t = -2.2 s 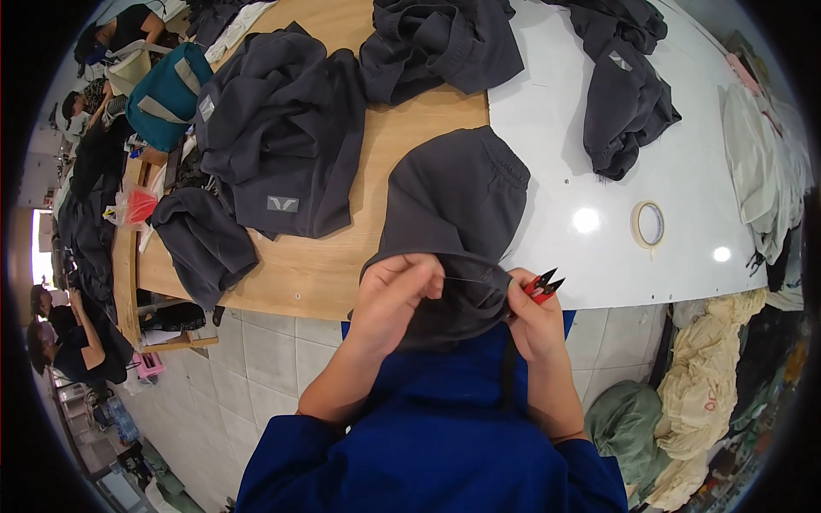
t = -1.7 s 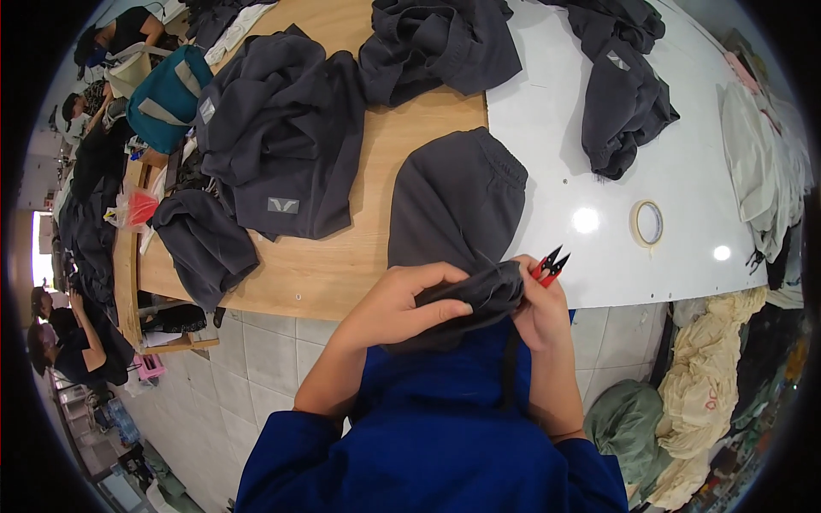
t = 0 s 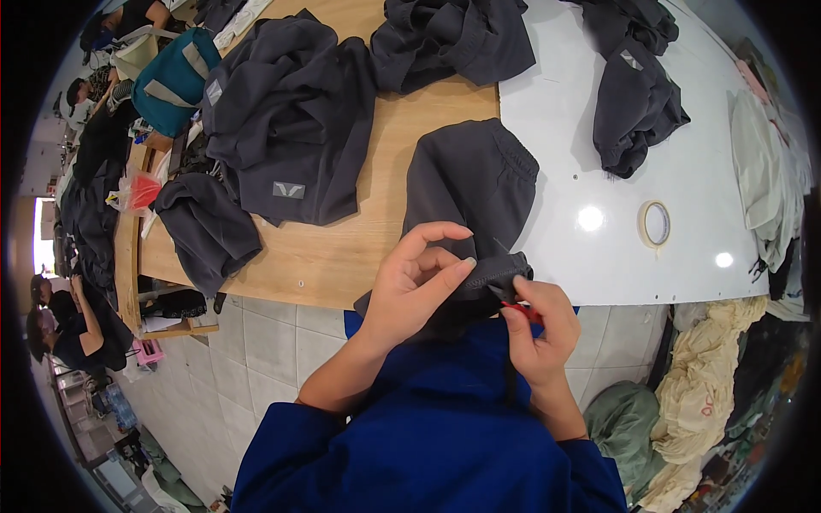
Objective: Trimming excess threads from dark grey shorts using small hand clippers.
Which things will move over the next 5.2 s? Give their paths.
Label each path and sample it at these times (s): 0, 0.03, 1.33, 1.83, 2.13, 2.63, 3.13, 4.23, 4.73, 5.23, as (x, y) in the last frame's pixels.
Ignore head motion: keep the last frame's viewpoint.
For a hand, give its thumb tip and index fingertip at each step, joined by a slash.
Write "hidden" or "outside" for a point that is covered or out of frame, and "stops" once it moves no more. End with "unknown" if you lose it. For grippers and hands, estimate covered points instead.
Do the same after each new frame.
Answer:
red thread clippers: (518, 308) (529, 304) (531, 302) (544, 338) (535, 304) (528, 303) (538, 304) (526, 297) (531, 298) (544, 293)
left hand: (465, 267)/(464, 232) (465, 267)/(463, 232) (485, 297)/(492, 275) (480, 283)/(489, 279) (478, 283)/(489, 278) (480, 282)/(494, 279) (482, 280)/(492, 278) (482, 282)/(444, 203) (480, 287)/(447, 209) (452, 252)/(451, 209)
right hand: (500, 307)/(513, 287) (513, 304)/(526, 281) (496, 293)/(501, 274) (508, 348)/(517, 317) (522, 313)/(537, 285) (509, 308)/(526, 279) (507, 309)/(526, 280) (507, 301)/(528, 271) (512, 301)/(533, 273) (511, 285)/(513, 275)

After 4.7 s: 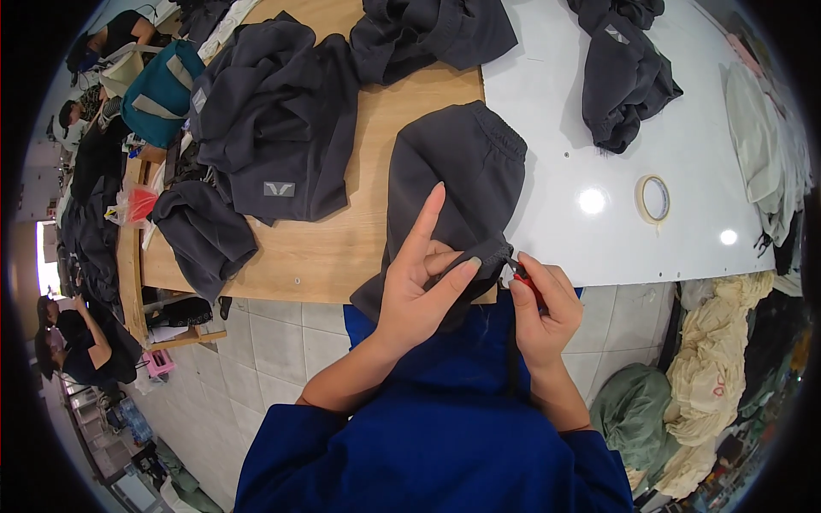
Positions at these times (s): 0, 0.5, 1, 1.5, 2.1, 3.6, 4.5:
red thread clippers: (525, 280) (539, 275) (538, 262) (528, 281) (525, 313) (577, 214) (599, 221)
dark grey shorts: (455, 205) (454, 203) (452, 207) (444, 212) (439, 220) (473, 210) (430, 185)
left hand: (470, 271)/(431, 193) (439, 237)/(436, 193) (425, 226)/(435, 206) (406, 258)/(409, 239) (299, 486)/(379, 468) (430, 243)/(422, 223) (339, 134)/(374, 112)
right hand: (505, 285)/(525, 253) (504, 268)/(506, 257) (505, 265)/(514, 247) (502, 275)/(499, 261) (501, 306)/(489, 303) (585, 190)/(544, 167) (608, 205)/(593, 186)

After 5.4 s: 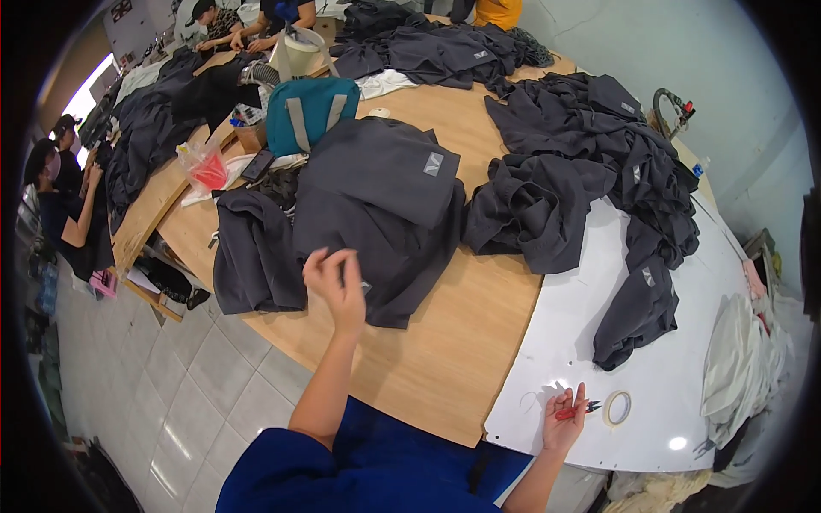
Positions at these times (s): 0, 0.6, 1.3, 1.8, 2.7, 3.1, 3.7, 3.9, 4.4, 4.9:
red thread clippers: (576, 410) (579, 406) (497, 404) (533, 427) (522, 446) (502, 404) (562, 423) (550, 431) (531, 429) (536, 430)
dark grey shorts: (638, 312) (638, 312) (505, 366) (496, 376) (473, 386) (452, 378) (454, 385) (451, 390) stops
left hand: (350, 259)/(338, 250) (472, 364)/(485, 335) (456, 321)/(464, 303) (442, 336)/(439, 324) (448, 353)/(444, 301) (464, 369)/(461, 328) (504, 372)/(508, 356) (516, 384)/(502, 377) (503, 400)/(512, 392) (509, 434)/(518, 402)
right hand: (589, 402)/(583, 385) (593, 396)/(589, 381) (492, 401)/(486, 384) (531, 421)/(530, 415) (518, 443)/(509, 430) (501, 399)/(514, 387) (554, 416)/(555, 403) (538, 417)/(541, 405) (518, 417)/(538, 405) (531, 420)/(551, 407)

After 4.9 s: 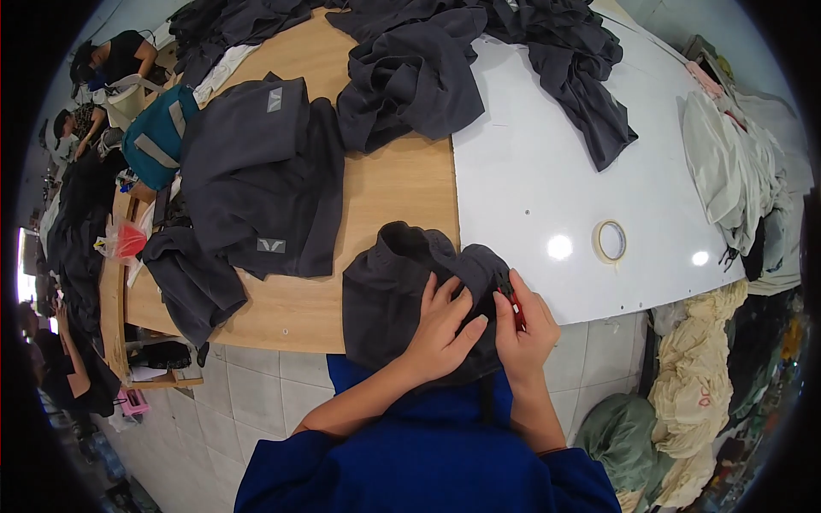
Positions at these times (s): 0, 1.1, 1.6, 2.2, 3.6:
red thread clippers: (513, 305) (502, 299) (497, 296) (506, 293) (488, 313)
left hand: (484, 322)/(479, 281) (438, 285)/(483, 287) (439, 286)/(483, 289) (371, 254)/(357, 238) (449, 301)/(456, 296)
right hand: (502, 296)/(515, 272) (497, 303)/(508, 280) (493, 302)/(503, 280) (496, 297)/(504, 274) (475, 316)/(476, 295)

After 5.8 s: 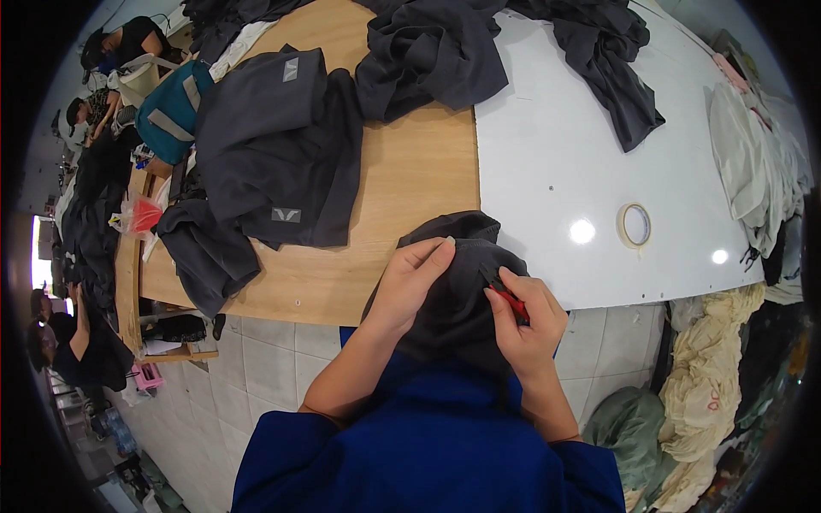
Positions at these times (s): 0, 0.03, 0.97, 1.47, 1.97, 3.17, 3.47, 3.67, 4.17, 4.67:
red thread clippers: (508, 299) (508, 299) (539, 265) (493, 299) (490, 299) (558, 281) (550, 270) (538, 267) (502, 323) (524, 281)
dark grey shorts: (452, 289) (452, 289) (467, 276) (470, 267) (470, 268) (447, 264) (441, 255) stops
left hand: (447, 243)/(466, 248) (448, 244)/(467, 249) (443, 272)/(441, 247) (442, 278)/(445, 266) (442, 281)/(449, 266) (388, 231)/(392, 218) (500, 347)/(500, 308) (495, 312)/(489, 298) (403, 229)/(405, 226) (433, 283)/(433, 256)
right hand: (495, 290)/(505, 272) (495, 291)/(505, 273) (524, 268)/(538, 246) (484, 298)/(488, 276) (487, 301)/(489, 279) (544, 275)/(556, 264) (534, 268)/(529, 273) (540, 252)/(531, 248) (485, 321)/(470, 314) (514, 270)/(500, 249)

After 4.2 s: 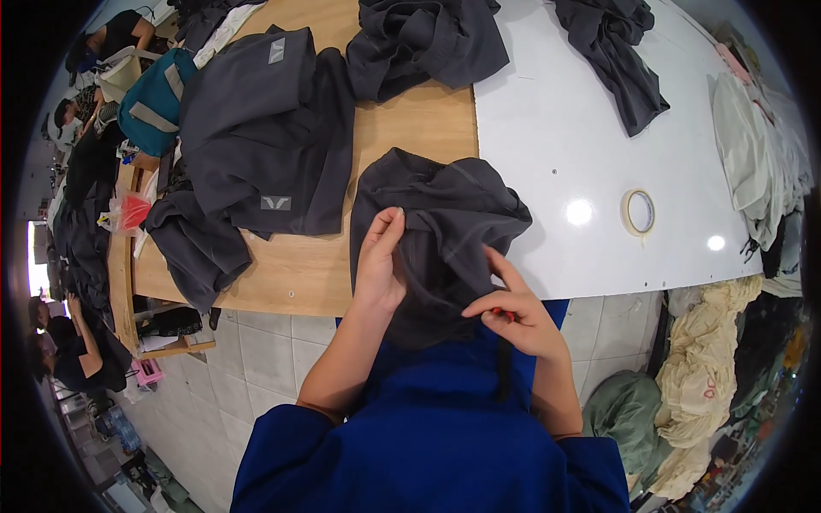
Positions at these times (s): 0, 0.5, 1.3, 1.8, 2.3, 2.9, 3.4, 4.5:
red thread clippers: (505, 314) (528, 269) (496, 286) (496, 290) (494, 289) (492, 280) (502, 285) (500, 290)
left hand: (400, 215)/(402, 211) (433, 272)/(433, 243) (449, 255)/(446, 251) (453, 256)/(441, 248) (452, 258)/(442, 248) (456, 257)/(443, 243) (456, 261)/(443, 241) (447, 253)/(440, 228)
right hand: (488, 312)/(472, 305) (518, 258)/(503, 236) (482, 290)/(492, 266) (486, 291)/(496, 269) (485, 291)/(493, 272) (487, 286)/(496, 265) (493, 286)/(503, 266) (486, 291)/(498, 269)

